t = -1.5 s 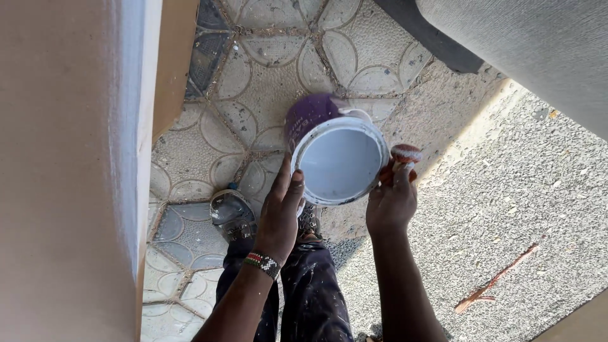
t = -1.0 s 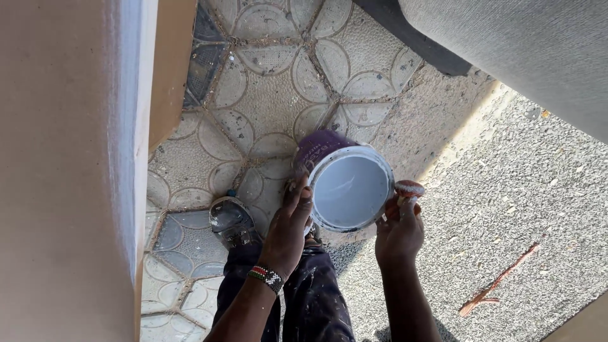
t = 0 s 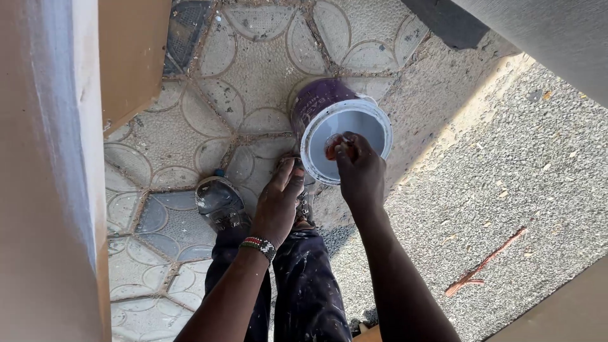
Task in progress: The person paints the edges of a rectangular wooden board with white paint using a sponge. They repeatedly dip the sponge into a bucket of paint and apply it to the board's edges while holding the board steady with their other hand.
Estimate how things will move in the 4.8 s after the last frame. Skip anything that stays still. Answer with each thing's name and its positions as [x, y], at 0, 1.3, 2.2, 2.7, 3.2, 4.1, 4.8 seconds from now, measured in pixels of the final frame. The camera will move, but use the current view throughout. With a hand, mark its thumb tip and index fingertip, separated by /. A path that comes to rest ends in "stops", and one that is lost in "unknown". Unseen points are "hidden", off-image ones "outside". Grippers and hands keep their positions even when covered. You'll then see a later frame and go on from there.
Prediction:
paint-covered orange sponge pad: [339, 148] [325, 147] [313, 217] [186, 262] outside [139, 286] [126, 131]
left hand: [301, 171]/[293, 159] [297, 176]/[296, 160] [251, 316]/[272, 271] outside [6, 191]/outside outside outside
right hand: [337, 146]/[343, 136] [335, 145]/[332, 141] [327, 215]/[318, 193] [196, 266]/[199, 241] outside [133, 292]/[135, 288] [133, 119]/[141, 115]

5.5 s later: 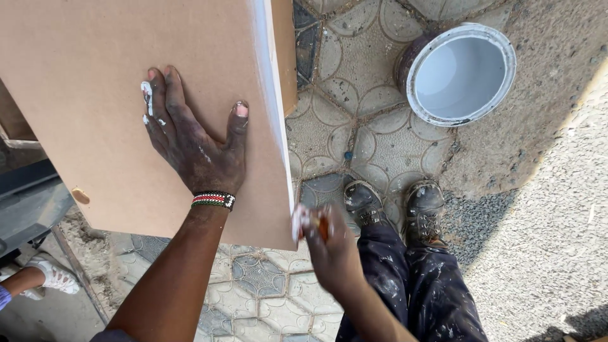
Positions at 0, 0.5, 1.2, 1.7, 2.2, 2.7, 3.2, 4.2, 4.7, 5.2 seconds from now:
paint-covered orange sponge pad: [308, 224] [307, 203] [301, 134] outside [284, 196] [274, 54] [287, 78] outside outside [264, 108]
right hand: [308, 222]/[316, 232] [307, 203]/[304, 199] [297, 136]/[307, 127] outside [293, 213]/[275, 200] [268, 56]/[283, 55] [278, 75]/[281, 86] outside outside [267, 119]/[264, 121]

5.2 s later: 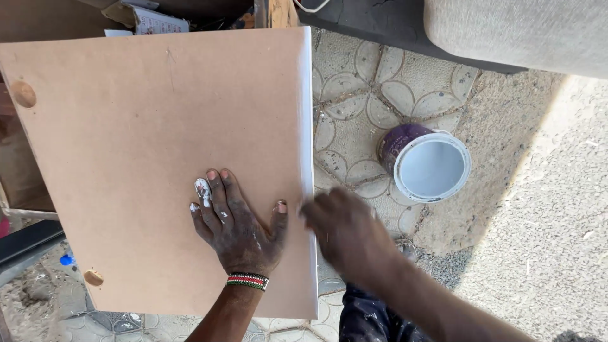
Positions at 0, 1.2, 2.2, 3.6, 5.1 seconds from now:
paint-covered orange sponge pad: [308, 211] [307, 289] [327, 319] [318, 251] [421, 168]
left hand: [280, 201]/[223, 174] [286, 210]/[229, 182] [285, 208]/[228, 179] [287, 204]/[229, 177] [367, 247]/[349, 220]
right hand: [312, 222]/[307, 221] [300, 283]/[298, 276] [325, 324]/[330, 307] [316, 243]/[321, 243] [421, 173]/[418, 175]

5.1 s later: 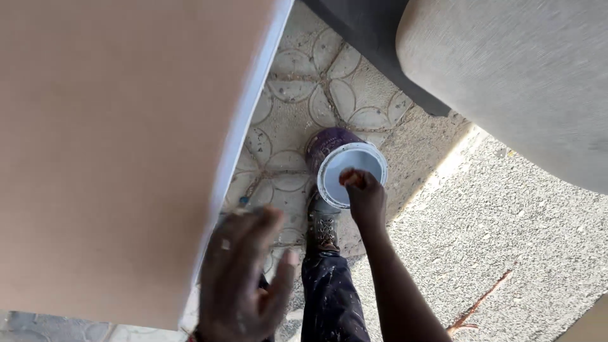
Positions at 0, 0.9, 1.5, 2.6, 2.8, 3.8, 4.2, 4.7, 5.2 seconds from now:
paint-covered orange sponge pad: [350, 178] [340, 180] [340, 179] [340, 172] [340, 175] [328, 153] [298, 106] [323, 1] [323, 6]
left hand: [289, 252]/[277, 214] [327, 225]/[317, 213] [327, 225]/[317, 214] [319, 224]/[311, 217] [320, 222]/[312, 213] [214, 112]/[202, 94] [145, 55]/[39, 6] [152, 60]/outside [143, 59]/[20, 1]
right hand: [348, 182]/[344, 184] [340, 181]/[340, 174] [344, 181]/[340, 188] [350, 168]/[348, 169] [346, 175]/[347, 173] [341, 158]/[330, 144] [292, 119]/[307, 97] outside outside/[324, 13]

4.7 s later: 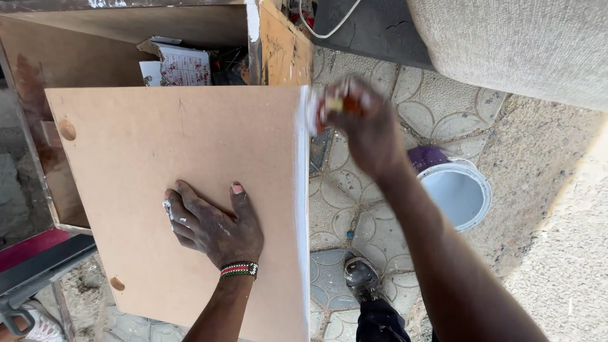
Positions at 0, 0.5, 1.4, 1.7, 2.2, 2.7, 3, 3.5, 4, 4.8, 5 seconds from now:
paint-covered orange sponge pad: [328, 107] [327, 113] [323, 191] [322, 261] [325, 162] [323, 111] [306, 121] [348, 109] [324, 144] [317, 179] [331, 57]
left hand: [238, 186]/[177, 184] [232, 190]/[177, 187] [269, 198]/[207, 172] [269, 198]/[208, 172] [266, 194]/[207, 170] [268, 194]/[206, 170] [260, 192]/[206, 169] [258, 193]/[206, 170] stops
right hand: [321, 101]/[317, 98] [325, 110]/[333, 112] [326, 188]/[321, 181] [319, 260]/[316, 253] [321, 163]/[330, 163] [317, 108]/[322, 103] [291, 118]/[300, 117] [354, 110]/[355, 101] [326, 133]/[313, 130] [305, 171]/[294, 169] [343, 56]/[340, 58]

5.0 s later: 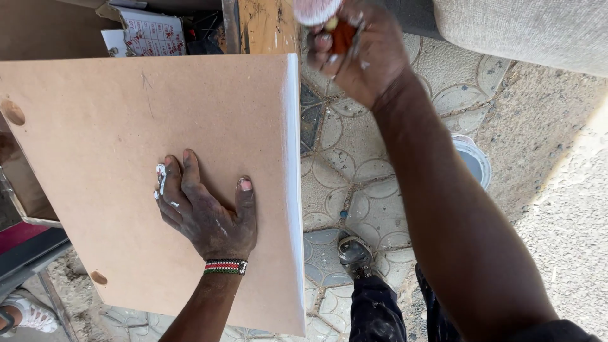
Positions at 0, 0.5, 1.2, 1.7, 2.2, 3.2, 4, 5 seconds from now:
paint-covered orange sponge pad: [325, 19] [312, 204] [312, 248] [312, 208] [315, 320] [317, 309] [315, 313] [306, 286]
left hand: [243, 180]/[187, 156] [251, 185]/[184, 160] [282, 253]/[229, 217] [285, 254]/[227, 217] [284, 254]/[228, 220] [277, 244]/[215, 216] [264, 242]/[216, 214] [267, 241]/[223, 217]
right hand: [339, 17]/[336, 20] [307, 204]/[314, 198] [307, 250]/[308, 245] [305, 207]/[316, 204] [315, 318]/[313, 325] [315, 313]/[318, 314] [312, 319]/[315, 303] [299, 277]/[284, 275]

